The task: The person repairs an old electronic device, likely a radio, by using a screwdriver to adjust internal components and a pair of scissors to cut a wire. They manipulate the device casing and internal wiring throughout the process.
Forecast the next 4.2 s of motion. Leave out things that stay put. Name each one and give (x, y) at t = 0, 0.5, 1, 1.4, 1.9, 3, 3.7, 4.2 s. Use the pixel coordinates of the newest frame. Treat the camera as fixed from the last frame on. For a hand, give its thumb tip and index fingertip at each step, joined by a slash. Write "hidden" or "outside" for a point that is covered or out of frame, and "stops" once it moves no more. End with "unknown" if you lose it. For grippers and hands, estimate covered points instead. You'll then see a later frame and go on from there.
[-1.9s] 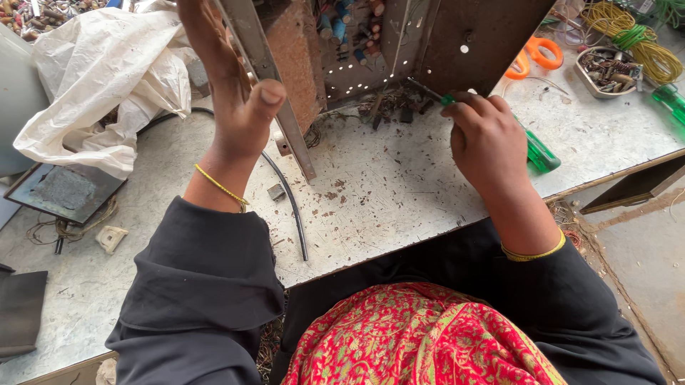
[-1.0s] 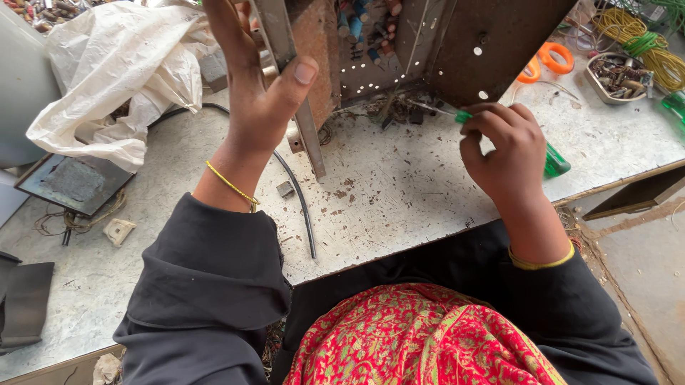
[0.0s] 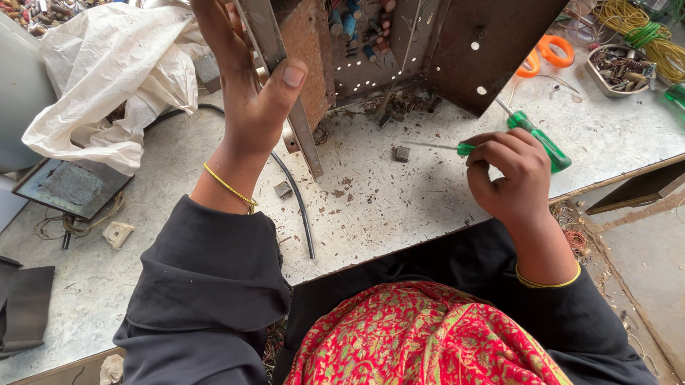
small green screwdriver: (467, 149) (469, 139) (470, 135) (469, 134) hidden hidden (486, 137) (486, 137)
thin green wire: hidden hidden hidden hidden hidden (424, 183) (450, 225) (443, 200)
left hand: (301, 83)/(210, 2) (303, 79)/(209, 1) (294, 74)/outside (306, 78)/outside (289, 68)/outside (300, 92)/(125, 4) (457, 254)/(475, 243) (445, 222)/(452, 218)
right hand: (479, 162)/(475, 164) (479, 153)/(476, 155) (482, 153)/(478, 150) (476, 150)/(473, 147) (395, 99)/(391, 66) (395, 157)/(397, 167) (456, 160)/(441, 144) (466, 222)/(457, 200)

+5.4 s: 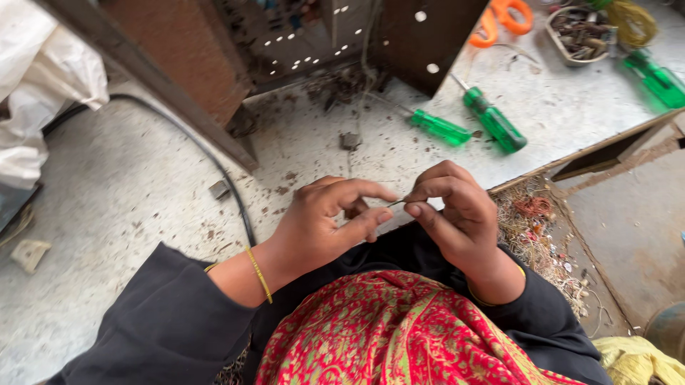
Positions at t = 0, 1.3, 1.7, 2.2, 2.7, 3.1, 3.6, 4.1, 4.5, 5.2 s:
orange-handled scissors: (498, 15) outside (630, 34) (405, 167) (364, 203) (367, 202) (449, 155) (453, 174) (451, 171) (446, 180)
thin green wire: (396, 202) (333, 197) (327, 190) (332, 206) (348, 157) (351, 154) (358, 187) (305, 128) (312, 145) (347, 144)
left hand: (384, 216)/(387, 205) (366, 194)/(380, 187) (356, 183)/(378, 170) (370, 223)/(376, 173) (352, 209)/(348, 196) (360, 211)/(361, 193) (371, 203)/(377, 187) (300, 130)/(322, 126) (301, 129)/(331, 124) (345, 170)/(348, 153)
right hand: (407, 208)/(414, 201) outside outside/(676, 68) (488, 168)/(451, 178) (425, 232)/(452, 174) (389, 255)/(395, 207) (443, 224)/(445, 190) (449, 229)/(456, 196) (445, 228)/(456, 197) (436, 226)/(469, 190)

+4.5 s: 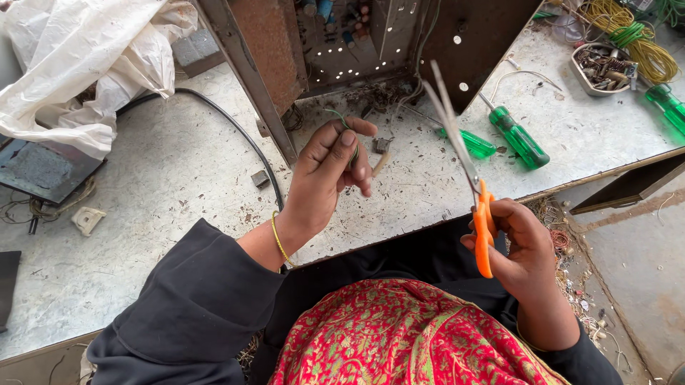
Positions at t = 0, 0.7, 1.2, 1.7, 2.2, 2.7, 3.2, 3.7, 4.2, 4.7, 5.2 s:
orange-handled scissors: (478, 187) (475, 193) (464, 202) (460, 203) (455, 204) (454, 203) (474, 205) (461, 204) (463, 204) (480, 206) (462, 215)
thin green wire: (353, 150) (386, 151) (397, 166) (385, 160) (387, 159) (390, 160) (389, 161) (389, 160) (389, 160) (397, 159) (407, 159)
left hand: (346, 134)/(372, 133) (381, 175)/(386, 160) (390, 198)/(395, 183) (409, 210)/(410, 202) (410, 211)/(414, 205) (414, 216)/(417, 209) (411, 211)/(410, 210) (412, 214)/(408, 213) (412, 216)/(407, 210) (401, 200)/(411, 197) (408, 217)/(420, 204)
right hand: (467, 243)/(480, 213) (459, 239)/(494, 207) (447, 239)/(492, 208) (438, 243)/(489, 209) (436, 244)/(482, 211) (437, 244)/(479, 215) (442, 257)/(482, 219) (439, 258)/(485, 219) (440, 254)/(485, 219) (451, 259)/(498, 217) (431, 259)/(477, 221)

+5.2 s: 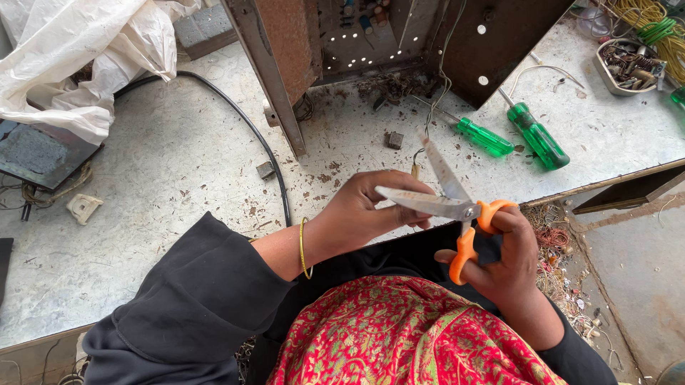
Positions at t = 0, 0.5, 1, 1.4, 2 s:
orange-handled scissors: (470, 212) (457, 213) (501, 198) (592, 168) (593, 97)
thin green wire: (418, 153) (423, 146) (419, 153) (421, 144) (299, 112)
left hand: (418, 212)/(430, 199) (420, 218)/(430, 209) (426, 215)/(435, 213) (423, 205)/(433, 200) (221, 184)/(227, 170)
right hand: (436, 255)/(486, 218) (433, 256)/(481, 223) (465, 237)/(495, 219) (546, 206)/(576, 202) (599, 139)/(616, 130)

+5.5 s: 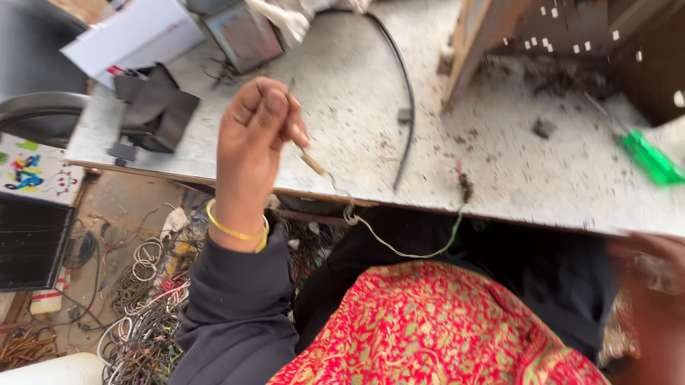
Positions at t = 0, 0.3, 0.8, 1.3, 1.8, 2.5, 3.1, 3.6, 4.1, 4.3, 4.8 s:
thin green wire: (359, 219) (448, 270) (493, 317) (499, 320) (496, 318) (575, 274) (567, 297) (554, 268) (541, 240) (528, 282) (515, 280)
left hand: (274, 98)/(292, 105) (406, 200)/(417, 207) (482, 314)/(478, 310) (485, 322)/(477, 316) (479, 322)/(470, 316) (476, 309)/(481, 309) (505, 291)/(509, 310) (459, 244)/(457, 254) (488, 244)/(496, 268) (511, 271)/(516, 297) (503, 282)/(515, 276)

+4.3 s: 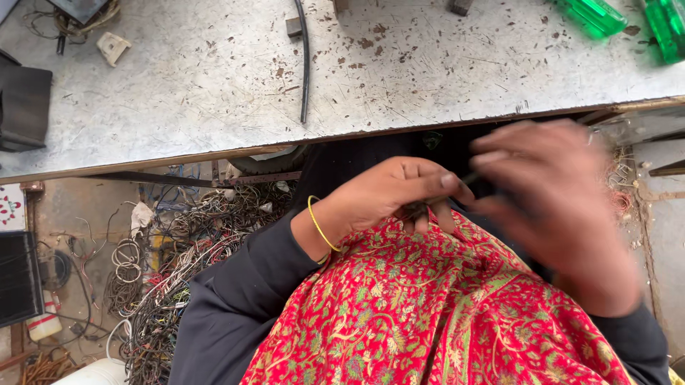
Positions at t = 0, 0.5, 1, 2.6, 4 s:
thin green wire: (467, 181) (451, 184) (454, 171) (484, 175) hidden
left hand: (445, 176)/(459, 200) (437, 191)/(451, 179) (422, 166)/(437, 156) (371, 165)/(377, 154) (115, 261)/(96, 259)
right hand: (462, 211)/(464, 171) (477, 200)/(478, 168) (484, 187)/(485, 166) unknown

